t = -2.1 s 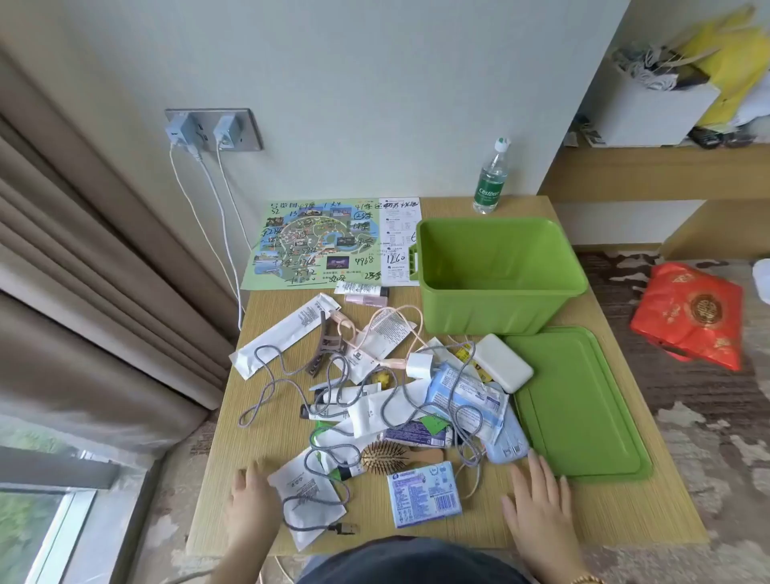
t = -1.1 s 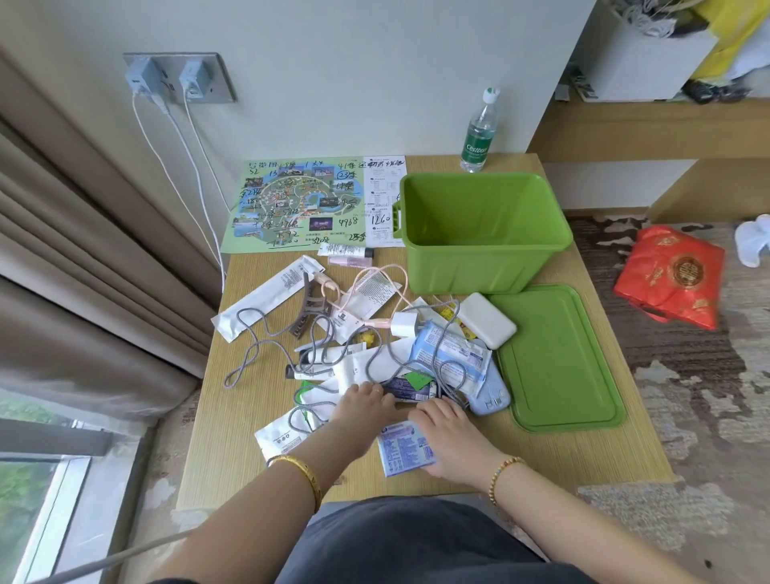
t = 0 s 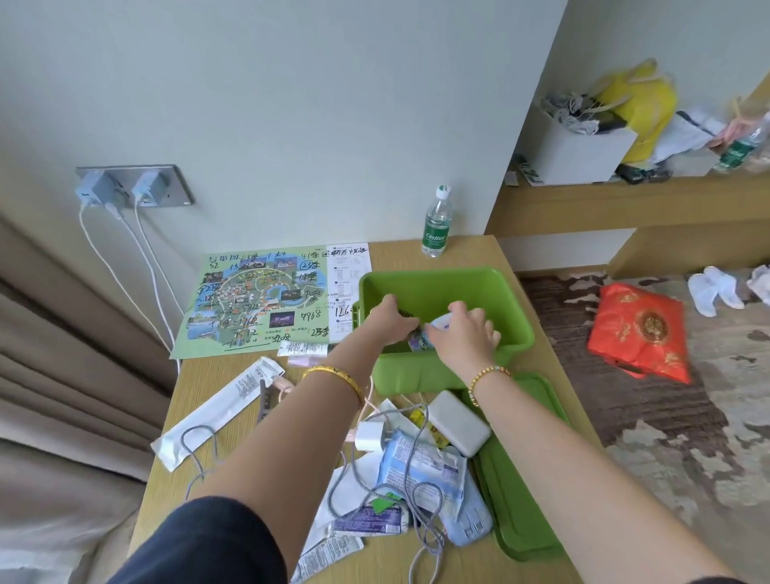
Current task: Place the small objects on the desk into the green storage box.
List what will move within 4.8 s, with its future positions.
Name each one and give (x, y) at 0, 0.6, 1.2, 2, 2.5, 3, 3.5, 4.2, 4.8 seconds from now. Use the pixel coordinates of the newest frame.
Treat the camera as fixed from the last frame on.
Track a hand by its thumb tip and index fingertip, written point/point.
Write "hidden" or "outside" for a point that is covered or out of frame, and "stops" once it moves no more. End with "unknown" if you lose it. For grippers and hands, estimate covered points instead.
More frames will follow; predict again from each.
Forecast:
wooden hairbrush: (407, 328) (395, 338) (395, 338) (395, 338) (395, 338) (395, 338) (395, 338) hidden hidden
white square sachet: outside outside outside outside outside (180, 533) (195, 437) (404, 323) (398, 334)
long white amenity packet: (281, 545) (281, 545) (281, 545) (281, 545) (264, 537) (261, 521) (274, 426) (473, 304) (438, 325)
gray braided USB cable: (403, 488) (403, 488) (260, 498) (278, 494) (283, 455) stops
left hand: (415, 320)/(395, 302) (310, 366)/(322, 357) outside/(182, 578) outside (163, 559)/(171, 563) (134, 539)/(145, 533) (154, 446)/(160, 455) (368, 328)/(371, 326) (371, 338)/(379, 323)
right hand: (427, 324)/(452, 310) (365, 384)/(360, 366) outside (332, 517)/(307, 475) (299, 515)/(270, 511) (288, 504)/(271, 486) (266, 386)/(286, 377) (486, 280)/(480, 295) (484, 323)/(482, 307)

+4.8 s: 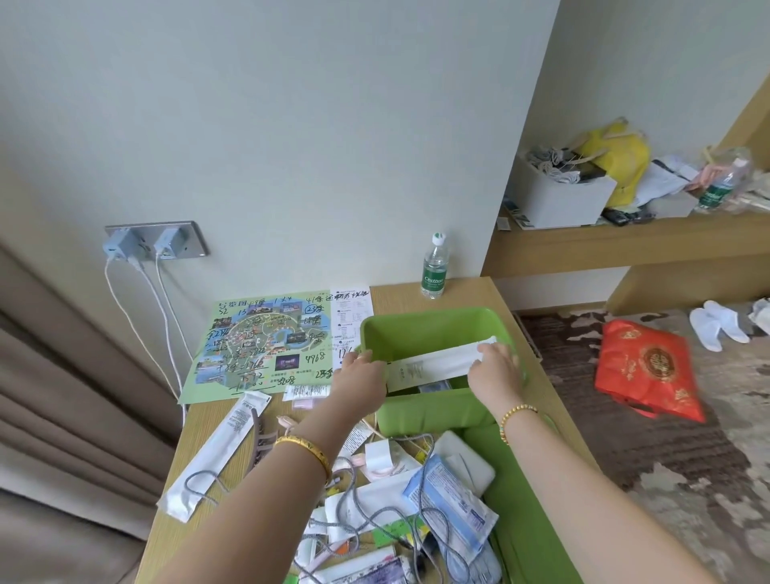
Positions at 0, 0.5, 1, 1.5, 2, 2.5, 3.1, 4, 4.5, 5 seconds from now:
long white amenity packet: (438, 365) (456, 363) stops
long white amenity packet: (373, 501) (373, 501) (373, 501) (373, 501) (381, 497) (375, 490) (395, 491) (410, 376) (402, 358) (475, 377)
blue wet wipes pack: (450, 505) (450, 505) (450, 505) (441, 502) (440, 473) (444, 445) (441, 416) (513, 374) (507, 345) (456, 333)
left hand: (373, 378)/(381, 364) (368, 417)/(380, 408) (334, 522)/(354, 498) (385, 511)/(383, 463) (380, 471)/(377, 475) (372, 450)/(374, 457) (387, 451)/(392, 462) (382, 378)/(385, 384) (424, 367)/(428, 369) (406, 379)/(388, 411)
right hand: (481, 362)/(479, 347) (447, 416)/(439, 411) (462, 503)/(462, 480) (449, 518)/(479, 492) (457, 485)/(462, 484) (466, 445)/(465, 442) (461, 433)/(457, 423) (519, 389)/(514, 386) (524, 360)/(515, 358) (478, 338)/(469, 333)

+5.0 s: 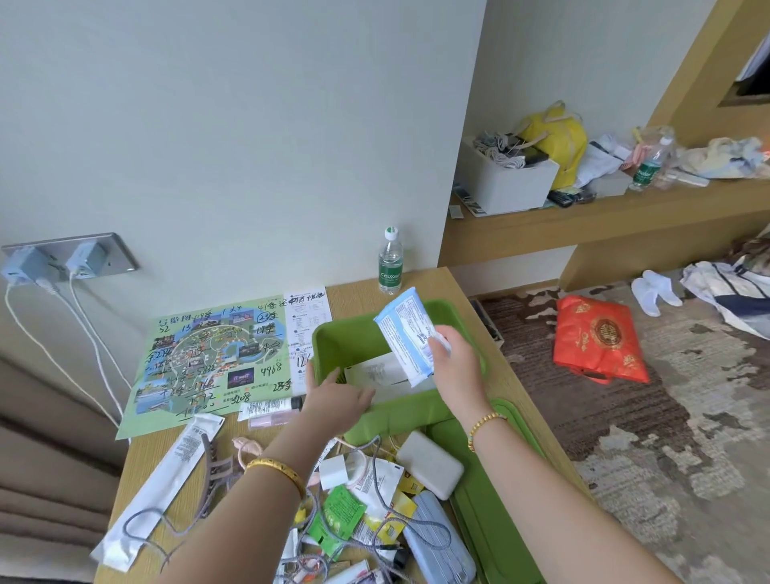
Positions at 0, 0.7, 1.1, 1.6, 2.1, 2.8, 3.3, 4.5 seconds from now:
blue wet wipes pack: (410, 336) (365, 386) (365, 386) (365, 386) (365, 386) hidden hidden hidden
green Lipton tea bag: (336, 519) (336, 519) (338, 510) (320, 461) (302, 413) (354, 382) stops
small white sachet: (378, 484) (378, 484) (377, 481) (387, 471) (356, 430) (377, 366) stops
yellow Lipton tea bag: (395, 515) (395, 515) (395, 515) (395, 515) (395, 515) (395, 515) (368, 507) (392, 464)
white tube with black cap: hidden (362, 547) (362, 547) (362, 547) (362, 547) (362, 547) hidden (376, 530)
left hand: (366, 385)/(350, 421) (334, 494)/(336, 495) (334, 524)/(331, 501) (335, 502)/(335, 524) (284, 405)/(297, 419) (305, 414)/(310, 406) (341, 536)/(344, 534) (341, 516)/(351, 493)
right hand: (435, 337)/(425, 332) (412, 464)/(403, 464) (388, 477)/(389, 454) (412, 463)/(404, 449) (381, 408)/(369, 411) (408, 401)/(396, 393) (379, 511)/(377, 481) (402, 468)/(411, 485)

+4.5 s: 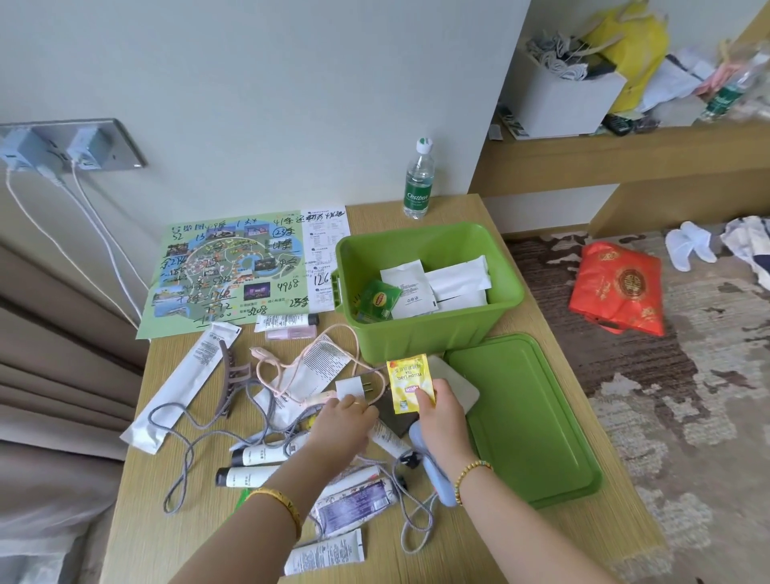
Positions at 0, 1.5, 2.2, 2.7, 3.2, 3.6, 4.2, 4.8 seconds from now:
yellow Lipton tea bag: (410, 383) (412, 318) stops
white tube with black cap: (389, 441) (376, 311) stops
purple and white packet: (355, 506) (355, 506) (355, 506) (352, 502) (354, 412) (376, 360) (422, 306) (454, 273)
thin pink cosmetic pen: (318, 478) (318, 478) (318, 478) (329, 476) (304, 458) (322, 425) (326, 351) (369, 270)
left hand: (355, 425)/(365, 407) (320, 431)/(327, 439) (288, 481)/(293, 464) (286, 480)/(293, 471) (305, 453)/(304, 477) (314, 428)/(308, 436) (304, 340)/(309, 349) (359, 280)/(359, 274)
right hand: (420, 388)/(428, 404) (360, 424)/(352, 433) (387, 496)/(366, 457) (388, 480)/(372, 460) (357, 451)/(363, 427) (368, 398)/(367, 387) (374, 332)/(384, 328) (456, 267)/(444, 260)

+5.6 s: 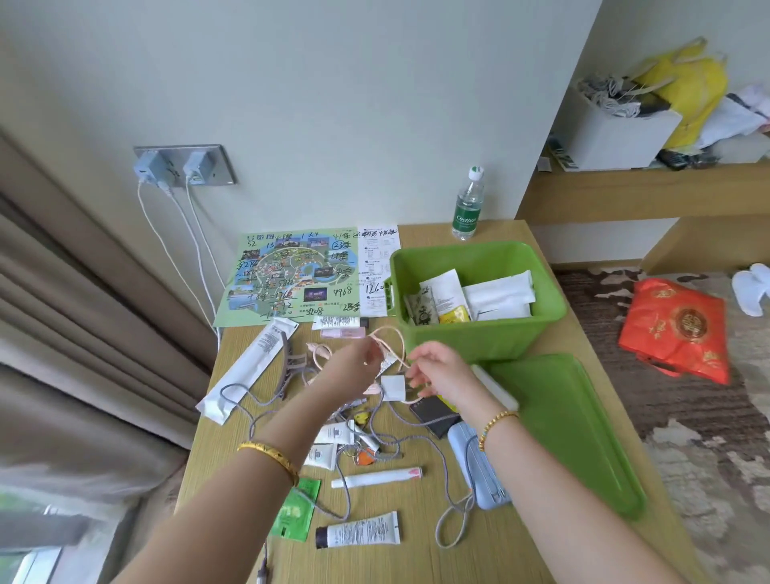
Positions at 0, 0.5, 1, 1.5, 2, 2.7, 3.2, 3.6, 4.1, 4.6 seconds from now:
green sachet: (296, 508) (296, 508) (296, 508) (293, 501) (318, 437) hidden hidden hidden hidden hidden
slim white tube with red end: (377, 477) (377, 477) (365, 463) (354, 463) (391, 453) hidden hidden hidden hidden hidden
white tube with black cap: (320, 456) (320, 456) (320, 456) (320, 456) (320, 456) (320, 456) (320, 456) (319, 453) (316, 454) (320, 392)
white tube with black cap: (334, 434) (334, 434) (334, 434) (334, 434) (334, 434) (334, 434) (334, 434) (334, 434) (325, 432) (377, 398)
left hand: (374, 356)/(380, 354) (349, 438)/(351, 431) (328, 462)/(323, 452) (313, 495)/(275, 455) (306, 411)/(304, 410) (424, 288)/(423, 272) (314, 408)/(319, 418) (315, 464)/(319, 439) (318, 464)/(320, 446) (320, 388)/(332, 386)
right hand: (422, 363)/(408, 361) (354, 479)/(361, 459) (374, 467)/(375, 444) (360, 465)/(367, 450) (386, 436)/(382, 430) (484, 300)/(485, 273) (347, 412)/(334, 405) (332, 427)/(330, 407) (335, 420)/(341, 428) (419, 389)/(412, 398)

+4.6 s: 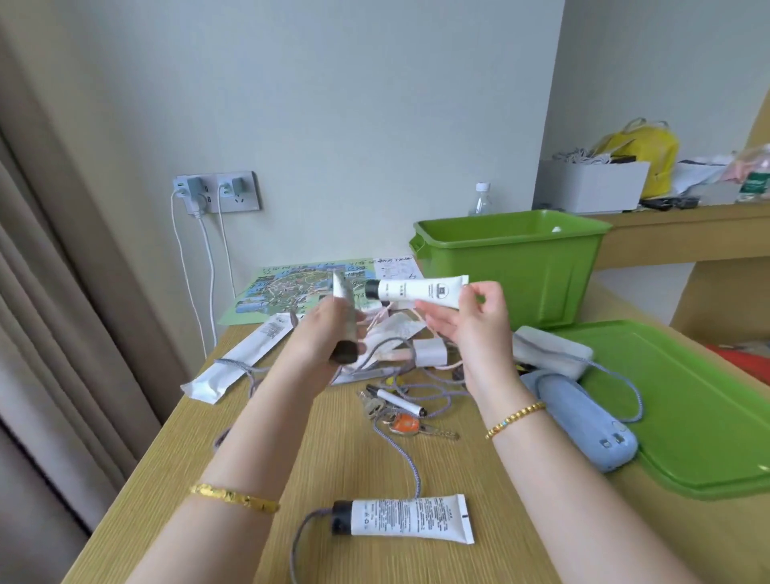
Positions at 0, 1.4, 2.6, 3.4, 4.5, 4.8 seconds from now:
keys with orange fob: (404, 423) (404, 423) (350, 384) (483, 190) hidden hidden
white marker with black cap: (396, 401) (398, 400) (409, 322) (517, 203) hidden hidden
left hand: (344, 308)/(359, 309) (351, 393)/(378, 383) (347, 350)/(356, 356) (481, 161)/(486, 165) (362, 373)/(383, 363) (359, 372)/(363, 368)
right hand: (467, 283)/(460, 288) (393, 379)/(389, 391) (411, 333)/(411, 341) (528, 198)/(513, 197) (440, 348)/(431, 341) (456, 368)/(477, 350)

